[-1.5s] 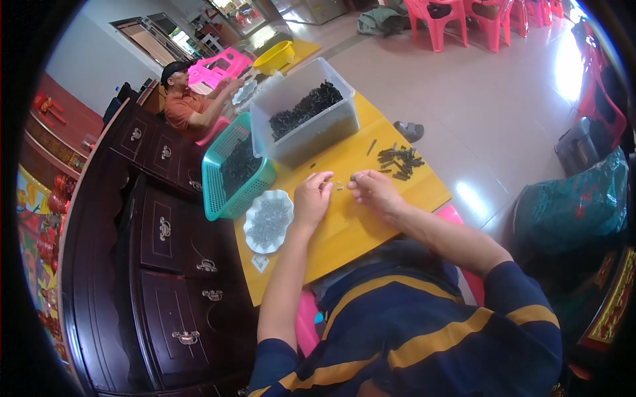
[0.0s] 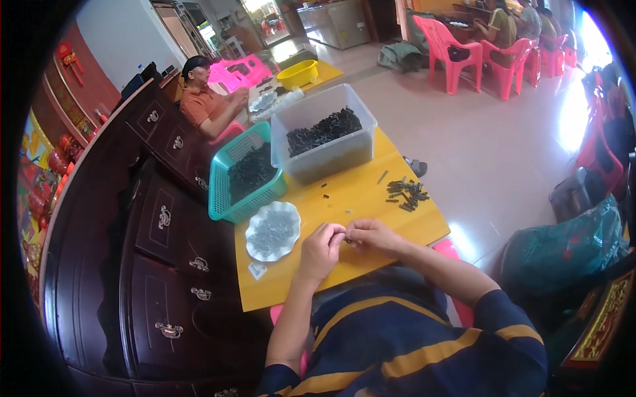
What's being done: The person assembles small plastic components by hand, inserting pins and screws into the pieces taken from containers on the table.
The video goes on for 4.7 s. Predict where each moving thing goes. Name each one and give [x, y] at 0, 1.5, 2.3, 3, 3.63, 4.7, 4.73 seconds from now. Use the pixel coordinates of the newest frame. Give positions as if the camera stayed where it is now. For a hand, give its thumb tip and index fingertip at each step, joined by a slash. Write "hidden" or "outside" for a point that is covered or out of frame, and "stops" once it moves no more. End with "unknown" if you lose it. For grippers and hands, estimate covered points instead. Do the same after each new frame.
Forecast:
small black plastic housing: [348, 238] [345, 234] [347, 218] [343, 231] [343, 237] stops
small black plastic pin: [326, 197] [326, 197] [330, 217] [334, 234] stops
left hand: [342, 234]/[340, 231] [338, 232]/[335, 231] [326, 198]/[325, 195] [334, 236]/[331, 231] [336, 241]/[331, 236] [337, 240]/[329, 226] [336, 240]/[329, 227]
right hand: [347, 231]/[347, 239] [348, 229]/[343, 228] [351, 215]/[346, 219] [347, 228]/[342, 229] [346, 233]/[342, 232] stops

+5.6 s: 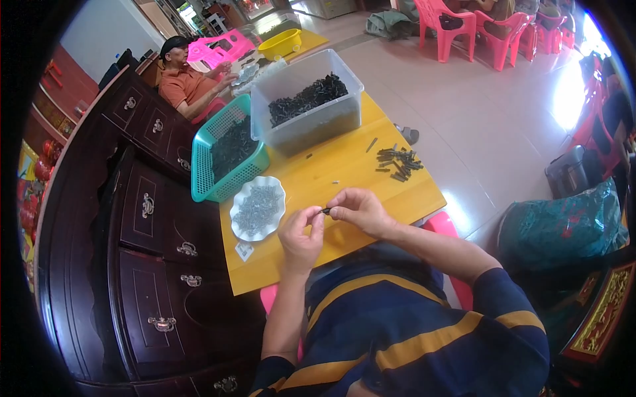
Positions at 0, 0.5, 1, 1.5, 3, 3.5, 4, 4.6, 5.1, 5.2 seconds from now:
small black plastic housing: [327, 211] [326, 211] [326, 212] [327, 209] hidden hidden hidden [317, 202] hidden hidden
left hand: [320, 215]/[317, 210] [319, 215]/[317, 210] [322, 217]/[319, 203] [330, 212]/[328, 192] [336, 211]/[335, 198] [340, 210]/[338, 199] [341, 211]/[336, 196] [309, 202]/[309, 199] [249, 168]/[249, 162] [250, 161]/[250, 157]
right hand: [332, 211]/[328, 205] [330, 212]/[326, 208] [330, 212]/[326, 214] [332, 205]/[328, 206] [336, 206]/[333, 211] [338, 203]/[335, 207] [338, 204]/[336, 209] [343, 208]/[336, 214] [343, 216]/[335, 220] [341, 220]/[332, 224]

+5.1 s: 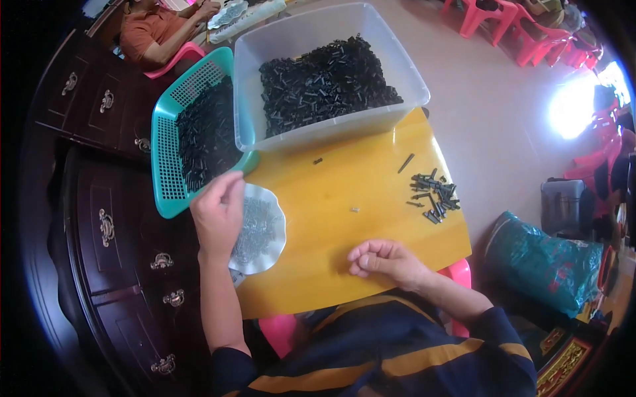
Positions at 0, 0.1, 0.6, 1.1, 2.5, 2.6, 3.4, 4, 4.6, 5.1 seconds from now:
handful of black plastic pieces: hidden hidden hidden hidden hidden hidden hidden [328, 114] [358, 181] [358, 178]
left hand: [233, 182]/[233, 172] [235, 176]/[235, 168] [277, 107]/[280, 94] [341, 114]/[326, 81] [318, 112]/[305, 107] [318, 112]/[305, 107] [329, 88]/[313, 87] [353, 108]/[340, 103] [362, 175]/[356, 171] [359, 174]/[356, 164]
right hand: [363, 260]/[351, 260] [361, 267]/[349, 267] [338, 295]/[330, 288] [338, 288]/[331, 282] [320, 284]/[317, 282] [320, 285]/[316, 282] [335, 289]/[329, 282] [340, 288]/[333, 281] [341, 291]/[334, 285] [352, 261]/[346, 257]

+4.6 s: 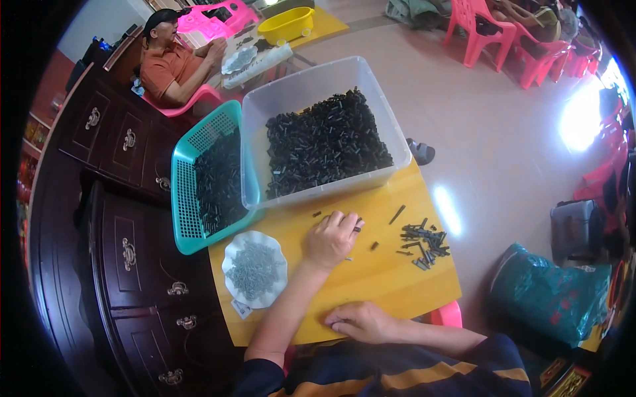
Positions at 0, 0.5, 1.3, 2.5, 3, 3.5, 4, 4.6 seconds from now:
handful of black plastic pieces: [356, 228] [354, 226] [347, 223] hidden [346, 225] [340, 228] stops
left hand: [359, 224]/[353, 220] [355, 223]/[352, 214] [343, 217]/[342, 211] [365, 228]/[366, 209] [333, 224]/[341, 203] [317, 225]/[323, 205] [320, 223]/[322, 204] [322, 229]/[323, 211]
right hand: [335, 327]/[329, 321] [344, 302]/[340, 298] [397, 249]/[396, 235] [401, 256]/[399, 244] [396, 254]/[395, 246] [384, 244]/[385, 234] [369, 199]/[374, 188] [339, 191]/[338, 179]

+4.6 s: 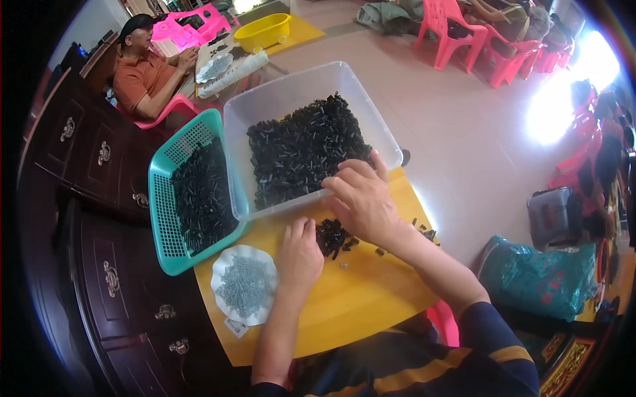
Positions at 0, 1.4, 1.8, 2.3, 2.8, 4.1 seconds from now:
left hand: [311, 239]/[310, 220] [378, 254]/[382, 248] [345, 250]/[349, 241] [342, 266]/[342, 265] [359, 292]/[359, 289] [335, 325]/[332, 325]
right hand: [330, 198]/[330, 186] [420, 232]/[417, 227] [410, 242]/[407, 238] [386, 261]/[384, 256] [368, 288]/[360, 294] [340, 316]/[337, 314]

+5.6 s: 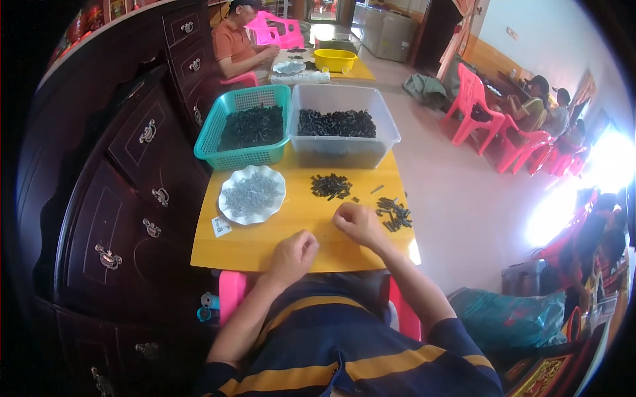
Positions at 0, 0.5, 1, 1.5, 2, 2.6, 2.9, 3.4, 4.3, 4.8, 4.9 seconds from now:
small black plastic housing: hidden hidden hidden [299, 213] [299, 213] hidden hidden hidden [370, 231] [375, 231] [377, 228]
left hand: [315, 243]/[310, 243] [314, 244]/[310, 244] [313, 245]/[310, 244] [314, 245]/[311, 244] [314, 244]/[311, 243] [316, 247]/[313, 248] [317, 248]/[313, 249] [313, 246]/[311, 246] [329, 234]/[327, 235] [315, 219]/[315, 215] [312, 212]/[312, 203]
right hand: [336, 218]/[338, 219] [347, 204]/[348, 202] [338, 190]/[338, 186] [319, 195]/[321, 191] [311, 199]/[310, 196] [297, 233]/[295, 227] [301, 233]/[298, 231] [329, 224]/[331, 223] [336, 236]/[331, 232] [336, 233]/[331, 232] [338, 231]/[333, 230]

